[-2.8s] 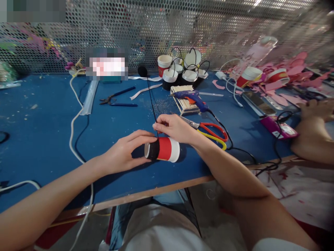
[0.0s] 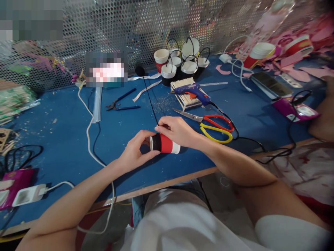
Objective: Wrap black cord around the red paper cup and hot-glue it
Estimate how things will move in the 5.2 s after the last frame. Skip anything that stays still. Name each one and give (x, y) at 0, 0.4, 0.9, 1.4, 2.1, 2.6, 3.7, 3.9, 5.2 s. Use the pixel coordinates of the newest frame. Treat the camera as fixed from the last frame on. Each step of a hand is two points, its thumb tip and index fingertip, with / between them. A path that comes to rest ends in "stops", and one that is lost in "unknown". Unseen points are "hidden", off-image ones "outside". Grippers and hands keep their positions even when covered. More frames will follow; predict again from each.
red and white paper cup wrapped with black cord: (165, 144) (165, 144) (166, 146) (159, 135) (155, 121) (152, 119) (150, 117) (150, 116) (152, 118)
blue hot glue gun: (194, 91) (194, 91) (194, 91) (185, 90) (191, 84) (182, 115) (182, 124) (180, 126) (184, 122)
black cord: (151, 103) (150, 103) (147, 104) (143, 95) stops
left hand: (158, 152)/(156, 136) (158, 154)/(157, 136) (158, 157)/(160, 136) (151, 145)/(151, 128) (150, 131)/(148, 115) (147, 129)/(146, 113) (145, 126)/(144, 110) (146, 126)/(144, 111) (147, 128)/(146, 112)
right hand: (156, 128)/(162, 132) (155, 128)/(161, 132) (149, 124)/(155, 129) (189, 89)/(183, 86) (194, 96)/(195, 86) (175, 118)/(172, 114) (175, 124)/(175, 122) (176, 125)/(176, 122) (176, 123)/(176, 118)

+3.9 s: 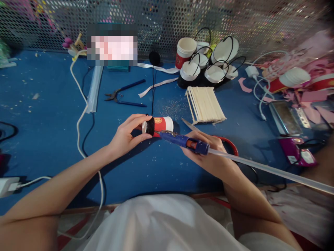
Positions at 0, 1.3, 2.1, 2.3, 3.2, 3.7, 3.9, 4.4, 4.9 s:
red and white paper cup wrapped with black cord: (158, 126) (159, 130) (160, 132) (161, 134) (161, 135) (160, 131) (160, 130) (158, 128) (161, 133)
blue hot glue gun: (187, 142) (192, 139) (193, 140) (195, 135) (195, 133) (193, 138) (191, 141) (188, 144) (192, 137)
left hand: (150, 136)/(153, 118) (151, 140)/(154, 122) (150, 141)/(154, 124) (149, 141)/(155, 126) (149, 142)/(156, 128) (150, 142)/(153, 122) (151, 141)/(152, 121) (150, 140)/(150, 119) (151, 145)/(154, 124)
right hand: (185, 147)/(187, 145) (186, 144)/(189, 140) (186, 146)/(190, 143) (186, 142)/(191, 140) (188, 140)/(190, 140) (186, 145)/(190, 142) (185, 146)/(190, 145) (185, 148)/(190, 149) (186, 143)/(189, 141)

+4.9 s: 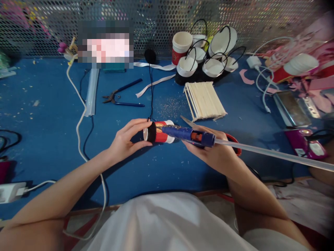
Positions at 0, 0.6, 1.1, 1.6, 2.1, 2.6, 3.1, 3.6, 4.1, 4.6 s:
red and white paper cup wrapped with black cord: (159, 132) (162, 136) (160, 133) (161, 134) (164, 142) (160, 137) (162, 143) (162, 143) (160, 139) (159, 140)
blue hot glue gun: (190, 135) (190, 129) (215, 94) (209, 102) stops
black cord: (152, 92) (152, 92) (152, 92) (152, 92) (152, 94) (167, 92) (163, 94) (157, 96) (156, 94) (153, 94)
left hand: (151, 145)/(152, 124) (149, 145)/(157, 133) (149, 142)/(153, 128) (150, 144)/(154, 131) (151, 148)/(161, 143) (151, 146)/(151, 126) (154, 152)/(154, 132) (154, 152)/(155, 132) (151, 148)/(154, 129) (150, 144)/(150, 128)
right hand: (185, 142)/(188, 139) (184, 137)/(184, 134) (207, 103)/(213, 108) (196, 109)/(195, 110) (151, 125)/(152, 129) (165, 106)/(175, 113) (159, 106)/(170, 114) (155, 111)/(167, 117) (154, 116)/(163, 121) (153, 119)/(158, 123)

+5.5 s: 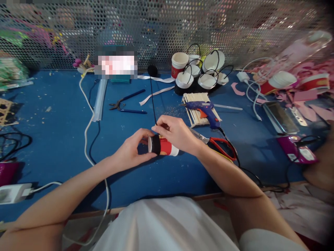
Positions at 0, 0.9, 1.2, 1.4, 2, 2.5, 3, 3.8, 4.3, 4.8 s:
red and white paper cup wrapped with black cord: (163, 146) (160, 141) (159, 138) (160, 137) (157, 134) stops
blue hot glue gun: (204, 109) (202, 107) (202, 108) (210, 102) (188, 127) (183, 133) (183, 137) stops
left hand: (155, 155)/(155, 138) (152, 150)/(153, 133) (151, 146)/(152, 130) (150, 146)/(153, 130) (146, 140)/(152, 129) (146, 141)/(153, 129) (150, 143)/(152, 126) (149, 142)/(150, 125) (147, 142)/(154, 132) (148, 142)/(152, 128)
right hand: (154, 127)/(161, 132) (210, 111)/(208, 110) (206, 117)/(207, 112) (209, 115)/(216, 106) (180, 136)/(182, 134) (178, 140)/(179, 138) (177, 144)/(179, 143) (178, 145)/(182, 145) (180, 141)/(181, 142) (181, 142)/(179, 143)

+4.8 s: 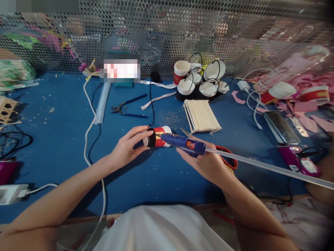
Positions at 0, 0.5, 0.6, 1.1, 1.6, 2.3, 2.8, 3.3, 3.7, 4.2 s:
red and white paper cup wrapped with black cord: (158, 137) (157, 135) (157, 136) (161, 142) (161, 141) (161, 142) (157, 136) (157, 136) (164, 147) (166, 153)
blue hot glue gun: (184, 144) (184, 144) (185, 144) (185, 140) (187, 140) (187, 140) (187, 144) (203, 128) (207, 112) (210, 120)
black cord: (152, 105) (152, 105) (152, 105) (152, 105) (152, 105) (152, 105) (152, 105) (152, 105) (152, 105) (157, 113)
left hand: (148, 146)/(153, 133) (148, 146)/(150, 129) (149, 146)/(152, 131) (147, 148)/(158, 143) (147, 148)/(157, 142) (147, 148)/(157, 143) (147, 145)/(153, 133) (149, 147)/(150, 129) (153, 155)/(159, 141) (153, 158)/(163, 151)
right hand: (180, 148)/(179, 149) (180, 150)/(182, 153) (180, 150)/(182, 151) (180, 146)/(182, 145) (181, 146)/(182, 145) (182, 146)/(182, 145) (180, 152)/(181, 150) (193, 137)/(196, 135) (205, 115)/(212, 118) (161, 135)/(165, 145)

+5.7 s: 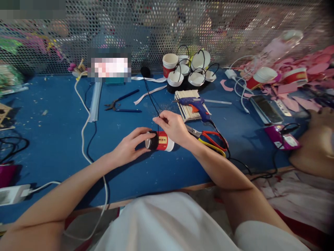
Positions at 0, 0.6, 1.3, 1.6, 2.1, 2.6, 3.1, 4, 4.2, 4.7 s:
red and white paper cup wrapped with black cord: (160, 141) (160, 140) (158, 143) (159, 142) (160, 142) (161, 146) (157, 136) (155, 132) stops
blue hot glue gun: (197, 105) (197, 105) (197, 105) (197, 105) (197, 105) (197, 105) (194, 103) (183, 123) (179, 126) (178, 128)
left hand: (150, 148)/(156, 136) (148, 146)/(155, 136) (154, 146)/(151, 133) (153, 148)/(153, 133) (152, 152)/(154, 134) (152, 154)/(156, 137) (148, 144)/(151, 130) (146, 139)/(150, 131) stops
right hand: (153, 118)/(164, 124) (153, 119)/(162, 125) (151, 123)/(160, 129) (151, 124)/(160, 129) (150, 124)/(157, 130) (151, 120)/(152, 125) (201, 111)/(199, 112) (177, 132)/(177, 129) (175, 134)/(177, 131) (175, 135)/(176, 133)

